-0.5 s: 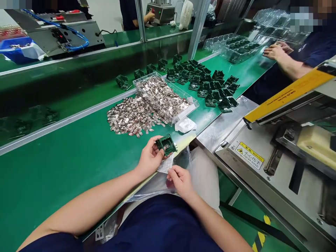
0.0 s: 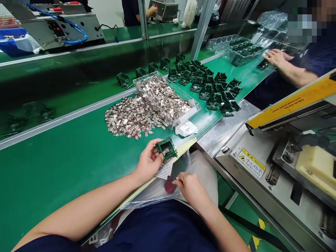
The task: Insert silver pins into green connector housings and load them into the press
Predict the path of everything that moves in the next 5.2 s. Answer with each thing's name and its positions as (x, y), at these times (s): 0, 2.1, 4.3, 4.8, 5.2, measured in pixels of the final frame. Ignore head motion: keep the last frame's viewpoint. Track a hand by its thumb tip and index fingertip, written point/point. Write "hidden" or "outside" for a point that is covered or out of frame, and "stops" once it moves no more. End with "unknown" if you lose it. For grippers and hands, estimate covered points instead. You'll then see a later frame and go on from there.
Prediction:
green connector housing: (166, 148) outside hidden hidden hidden
green connector housing: hidden outside (100, 80) (104, 82) (104, 82)
green connector housing: (40, 112) (40, 112) (40, 112) (45, 113) (49, 113)
left hand: (167, 152)/(163, 143) outside (111, 84)/(99, 76) (72, 97)/(63, 88) (75, 114)/(72, 112)
right hand: (175, 177)/(178, 186) outside (184, 147)/(179, 142) (147, 108)/(146, 111) (139, 120)/(139, 123)

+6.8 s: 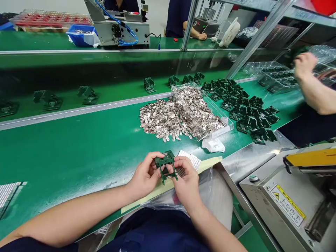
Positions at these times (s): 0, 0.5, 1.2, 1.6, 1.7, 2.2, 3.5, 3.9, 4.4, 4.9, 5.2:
green connector housing: (166, 166) (165, 167) (164, 168) (167, 169) (168, 170) (169, 174) (194, 157) (194, 158) (194, 158) (195, 161) (195, 163)
left hand: (163, 168)/(163, 158) (163, 167)/(161, 158) (165, 169)/(162, 160) (167, 170)/(166, 159) (167, 172)/(167, 160) (169, 177)/(168, 164) (205, 165)/(192, 153) (202, 164)/(192, 153) (200, 165)/(192, 153) (195, 167)/(192, 155) (194, 168)/(190, 156)
right hand: (169, 165)/(170, 168) (169, 166)/(173, 165) (169, 168)/(174, 171) (171, 170)/(176, 170) (171, 170)/(177, 170) (176, 176)/(180, 176) (191, 190)/(186, 198) (189, 190)/(186, 200) (190, 191)/(187, 195) (200, 167)/(197, 166) (196, 165)/(194, 166)

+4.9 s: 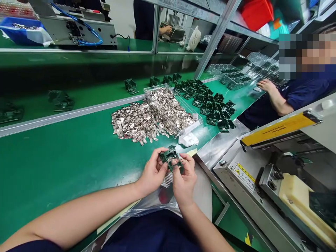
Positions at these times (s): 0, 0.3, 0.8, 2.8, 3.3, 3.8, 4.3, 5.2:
green connector housing: (323, 208) (323, 208) (323, 208) (222, 183) (217, 176) (120, 85) (127, 85) (127, 85)
green connector housing: (171, 157) (171, 159) (170, 160) outside hidden hidden hidden hidden
green connector housing: (60, 100) (60, 100) (60, 100) (60, 100) (60, 100) (60, 100) (79, 93) (91, 153)
small silver pin: hidden hidden hidden hidden hidden hidden (154, 139) (143, 170)
left hand: (170, 163)/(168, 152) (169, 164)/(166, 153) (171, 166)/(166, 155) (227, 198)/(235, 180) (216, 185)/(225, 173) (125, 86)/(113, 80) (86, 97)/(83, 91) (88, 167)/(70, 144)

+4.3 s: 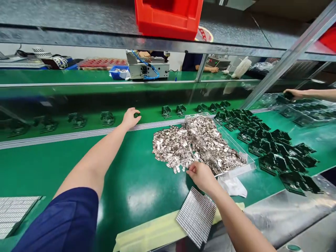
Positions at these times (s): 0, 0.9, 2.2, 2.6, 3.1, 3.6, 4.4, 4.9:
green connector housing: (136, 115) (130, 171) (153, 183) (181, 209) (182, 221) (183, 229) outside (224, 217)
small silver pin: (187, 170) (177, 213) (174, 237) (197, 228) (187, 228) hidden hidden hidden
left hand: (140, 118)/(139, 113) (127, 181)/(122, 156) (157, 189)/(150, 169) (185, 235)/(178, 199) (181, 240)/(180, 208) (182, 234)/(182, 214) outside/(211, 235) (219, 216)/(210, 194)
right hand: (189, 171)/(189, 174) (181, 215)/(181, 216) (178, 240)/(176, 246) (203, 232)/(200, 232) (187, 230)/(186, 232) (187, 230)/(188, 230) outside (206, 240)/outside

